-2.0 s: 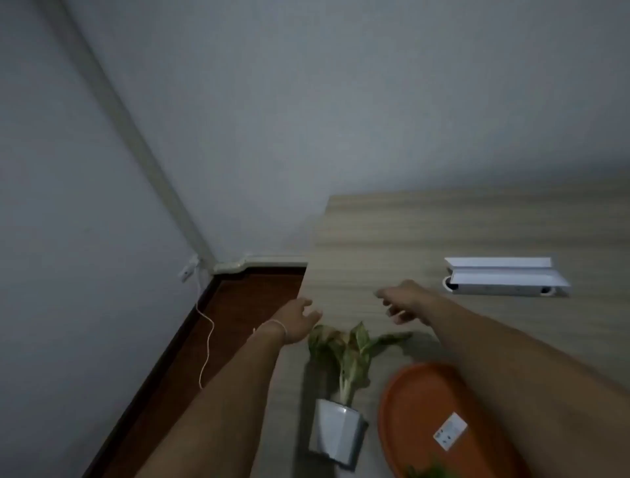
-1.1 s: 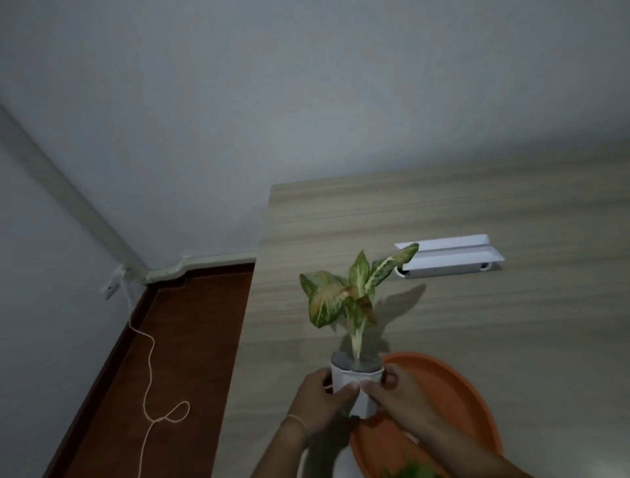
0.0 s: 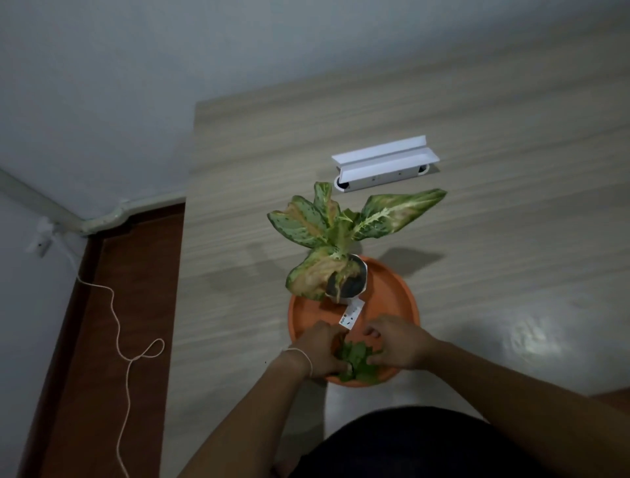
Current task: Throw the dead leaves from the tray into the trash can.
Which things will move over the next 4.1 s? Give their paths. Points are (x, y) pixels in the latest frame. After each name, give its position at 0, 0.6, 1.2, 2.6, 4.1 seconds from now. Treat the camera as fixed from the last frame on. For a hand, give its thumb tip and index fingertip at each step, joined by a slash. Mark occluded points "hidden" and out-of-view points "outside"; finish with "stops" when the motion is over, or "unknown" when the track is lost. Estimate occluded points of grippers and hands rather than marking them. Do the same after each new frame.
bunch of loose green leaves: (349, 360) (342, 353) (346, 352) (344, 340) outside
bunch of loose green leaves: (366, 359) (366, 352) (360, 352) (388, 331) outside
left hand: (349, 370)/(348, 338) (331, 357)/(339, 350) (338, 359)/(340, 357) (337, 346)/(339, 341) outside
right hand: (368, 363)/(364, 335) (375, 346)/(371, 343) (365, 357)/(354, 335) (381, 319)/(379, 320) outside

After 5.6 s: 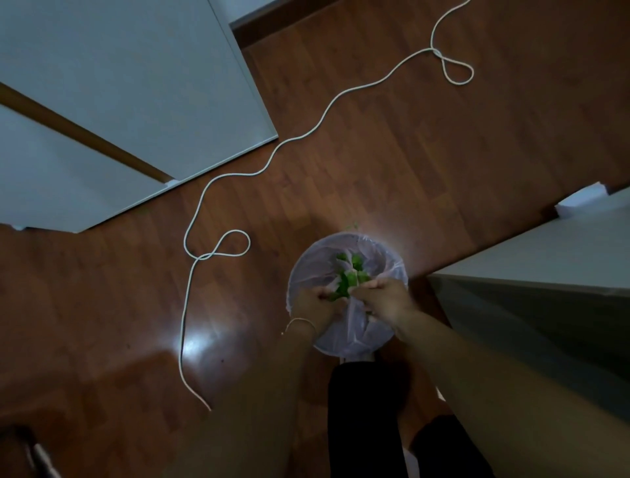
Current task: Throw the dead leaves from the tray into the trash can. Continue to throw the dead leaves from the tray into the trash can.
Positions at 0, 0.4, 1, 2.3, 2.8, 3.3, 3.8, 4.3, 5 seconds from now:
left hand: (350, 303)/(342, 304) (354, 312)/(336, 292) (469, 265)/(457, 251) unknown
right hand: (348, 293)/(355, 298) (368, 306)/(367, 305) outside unknown

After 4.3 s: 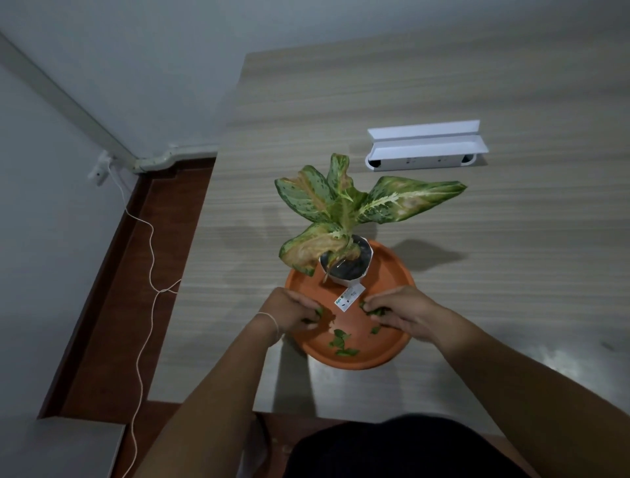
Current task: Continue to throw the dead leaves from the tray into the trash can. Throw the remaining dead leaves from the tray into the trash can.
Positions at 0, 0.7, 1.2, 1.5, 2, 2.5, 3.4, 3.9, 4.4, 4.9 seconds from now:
small bunch of green leaves: (315, 314) (183, 393) outside outside (184, 477) hidden hidden hidden hidden hidden
small bunch of green leaves: (376, 310) (246, 351) (126, 476) (186, 461) (186, 457) hidden hidden hidden hidden hidden
left hand: (317, 322)/(321, 314) (190, 399)/(185, 391) outside outside outside outside (292, 318)/(291, 305) (352, 355)/(342, 343) (345, 343)/(343, 336) (342, 344)/(341, 339)
right hand: (364, 311)/(363, 306) (239, 353)/(236, 349) outside (178, 464)/(182, 458) (192, 447)/(201, 453) (127, 439)/(131, 448) (342, 301)/(339, 305) (363, 328)/(361, 323) (344, 345)/(347, 339) (343, 340)/(350, 343)

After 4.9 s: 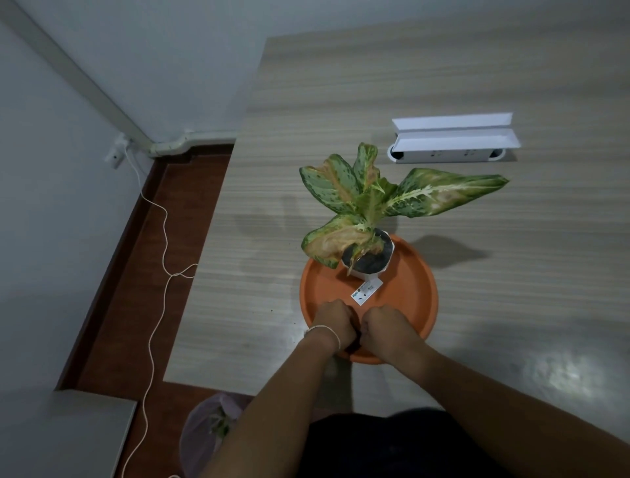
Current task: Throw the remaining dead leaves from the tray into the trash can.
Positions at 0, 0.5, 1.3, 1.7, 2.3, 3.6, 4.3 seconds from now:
green leaf scraps: (355, 332) (351, 328) (356, 331) (341, 321) (316, 305) outside (166, 464)
green leaf scraps: hidden hidden hidden hidden (407, 287) outside (169, 452)
left hand: (358, 337)/(356, 332) (344, 333)/(350, 331) (359, 330)/(359, 327) (357, 334)/(360, 335) (320, 309)/(317, 301) outside (168, 473)/(172, 465)
right hand: (359, 333)/(365, 337) (390, 331)/(385, 327) (381, 334)/(380, 331) (381, 333)/(378, 335) (405, 283)/(404, 277) (129, 476)/(124, 476) (183, 446)/(184, 443)

